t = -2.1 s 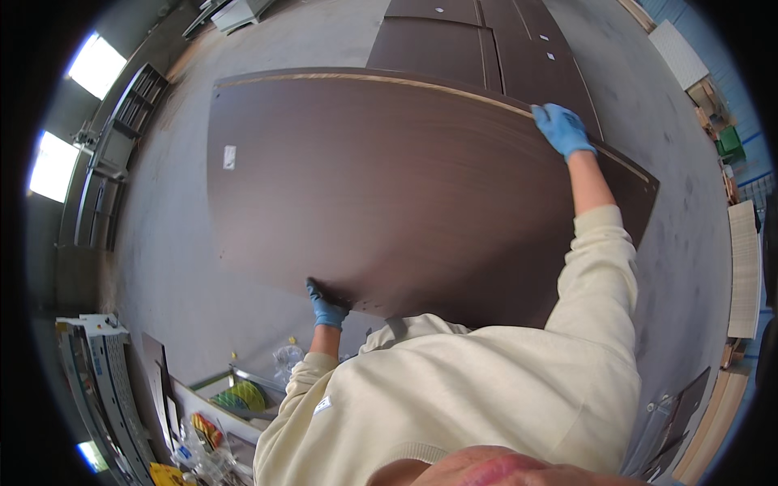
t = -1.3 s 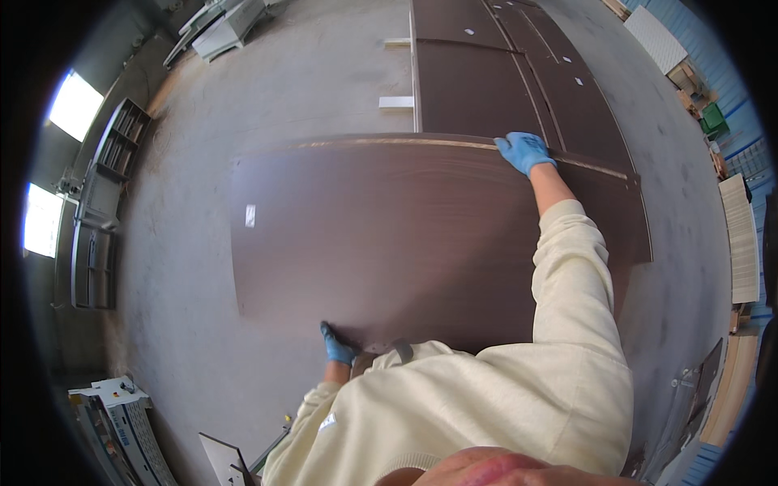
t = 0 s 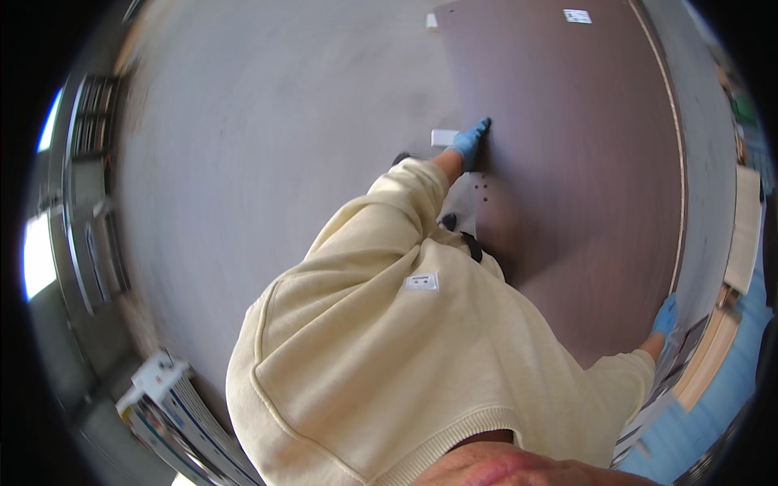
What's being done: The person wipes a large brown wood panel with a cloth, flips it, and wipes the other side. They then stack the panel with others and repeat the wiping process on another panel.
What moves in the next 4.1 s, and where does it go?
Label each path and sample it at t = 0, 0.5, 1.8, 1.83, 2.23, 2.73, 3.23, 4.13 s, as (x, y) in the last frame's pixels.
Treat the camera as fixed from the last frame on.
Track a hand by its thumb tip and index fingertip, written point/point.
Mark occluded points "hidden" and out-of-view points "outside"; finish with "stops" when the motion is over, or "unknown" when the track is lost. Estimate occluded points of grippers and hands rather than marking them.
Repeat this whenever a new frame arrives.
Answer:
large brown grooved wood panel: (571, 182) (557, 202) (567, 152) (568, 154) (567, 149) (566, 137) (569, 160) (569, 130)
left hand: (487, 122)/(485, 137) (486, 120)/(489, 138) (502, 63)/(499, 78) (502, 63)/(497, 77) (500, 68)/(497, 84) (507, 69)/(502, 85) (502, 67)/(494, 82) (510, 66)/(506, 82)
right hand: (673, 294)/(672, 295) (630, 321)/(624, 330) (616, 236)/(607, 249) (617, 233)/(609, 246) (616, 221)/(610, 234) (614, 218)/(610, 231) (620, 214)/(613, 225) (615, 217)/(610, 231)

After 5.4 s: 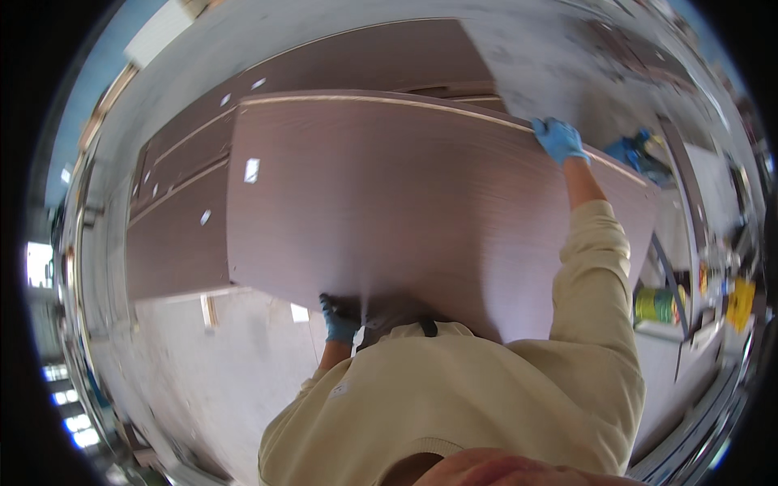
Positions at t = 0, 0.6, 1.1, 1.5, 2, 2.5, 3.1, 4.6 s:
large brown grooved wood panel: (419, 213) (593, 209) (653, 169) (670, 126) (669, 58) outside outside outside
right hand: (536, 121)/(548, 128) (661, 125)/(660, 139) (660, 80)/(649, 86) (671, 66)/(662, 73) (655, 34)/(655, 33) outside outside outside

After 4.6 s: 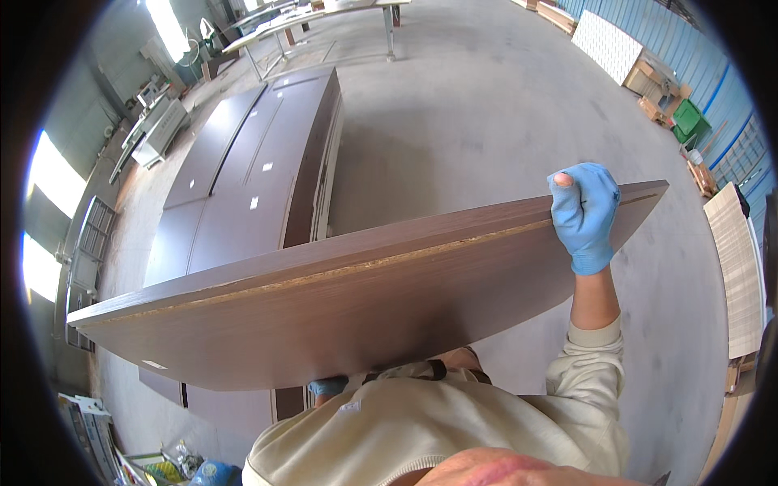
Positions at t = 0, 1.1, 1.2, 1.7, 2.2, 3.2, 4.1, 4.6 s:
large brown grooved wood panel: (383, 310) (330, 142) (327, 142) (310, 143) (305, 150) (291, 171) (288, 179) (293, 181)
right hand: (548, 167)/(566, 189) (356, 45)/(373, 52) (346, 48)/(362, 54) (296, 73)/(305, 74) (269, 100)/(276, 99) (259, 115)/(264, 113) (257, 130)/(261, 130) (261, 134)/(266, 132)

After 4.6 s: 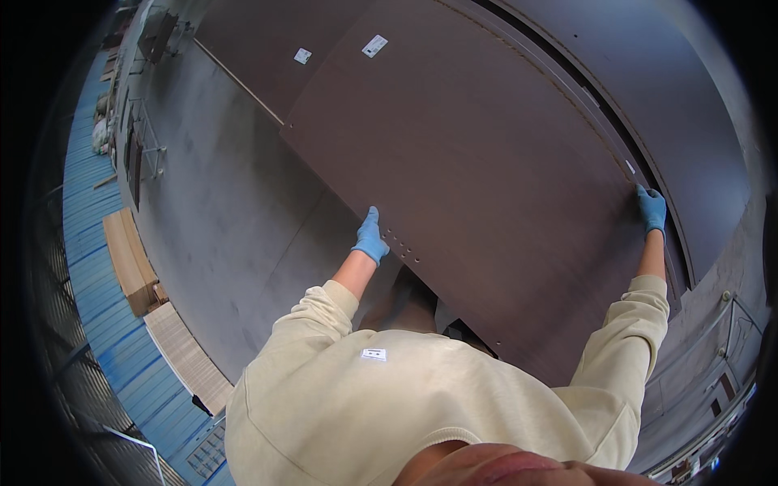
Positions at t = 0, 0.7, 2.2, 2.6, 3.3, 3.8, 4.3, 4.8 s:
large brown grooved wood panel: (480, 182) (532, 222) (592, 279) (594, 285) (599, 303) (599, 305) (586, 286) (579, 289)
left hand: (373, 206)/(384, 211) (303, 219)/(316, 196) unknown
right hand: (638, 184)/(641, 195) (642, 173)/(646, 176) (603, 347)/(608, 345) (606, 348)/(606, 343) (599, 359)/(600, 355) (599, 356)/(599, 350) (567, 391)/(566, 387) (548, 379)/(541, 369)

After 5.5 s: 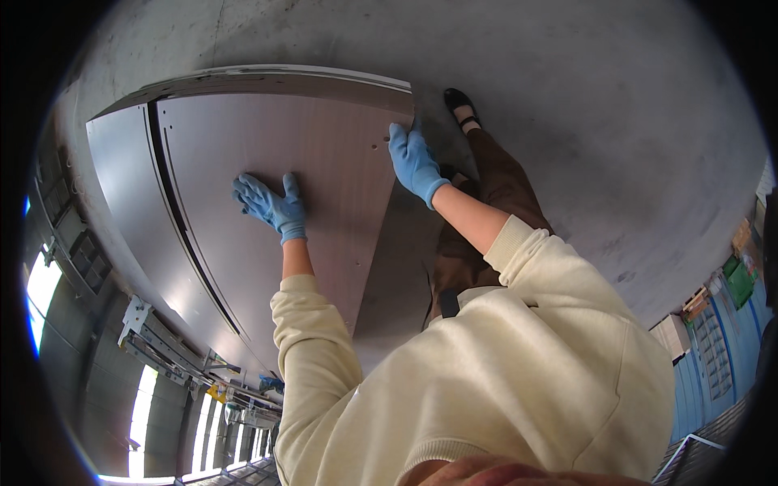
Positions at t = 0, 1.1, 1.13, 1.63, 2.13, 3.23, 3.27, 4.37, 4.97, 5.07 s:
large brown grooved wood panel: (274, 231) (265, 214) (256, 207) stops
left hand: (291, 174)/(242, 175) (295, 171)/(243, 175) (292, 168)/(241, 174) (263, 115)/(225, 147) (261, 113)/(227, 147) (257, 107)/(223, 145) (257, 107)/(223, 145) unknown
right hand: (392, 129)/(399, 122) (371, 64)/(369, 52) (357, 57)/(353, 48) (181, 85)/(179, 97) (189, 87)/(190, 101) (192, 97)/(192, 102) (192, 98)/(191, 103) (193, 99)/(191, 102) (205, 79)/(205, 81) (216, 63)/(217, 64)

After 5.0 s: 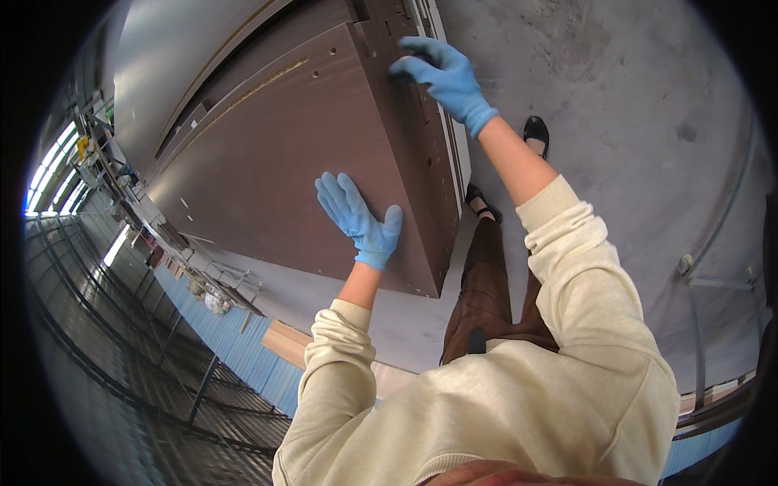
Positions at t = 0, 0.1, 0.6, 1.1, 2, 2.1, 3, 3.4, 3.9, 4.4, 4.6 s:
large brown grooved wood panel: (298, 173) (298, 173) (298, 173) (298, 173) (298, 173) (298, 173) (231, 166) (221, 183) (204, 196) (199, 207) (196, 210)
left hand: (401, 204)/(342, 174) (403, 202)/(343, 174) (361, 202)/(327, 184) (418, 300)/(404, 300) (391, 278)/(388, 271) (354, 264)/(351, 258) (275, 209)/(288, 203) (242, 214)/(254, 210) (226, 214)/(236, 211) (219, 220)/(229, 219) (219, 220)/(228, 221)
right hand: (403, 64)/(398, 50) (431, 70)/(429, 55) (385, 211)/(370, 189) (362, 258)/(326, 250) (358, 221)/(325, 215) (357, 224)/(325, 219) (308, 237)/(279, 228) (261, 232)/(239, 226) (232, 231)/(216, 224) stops

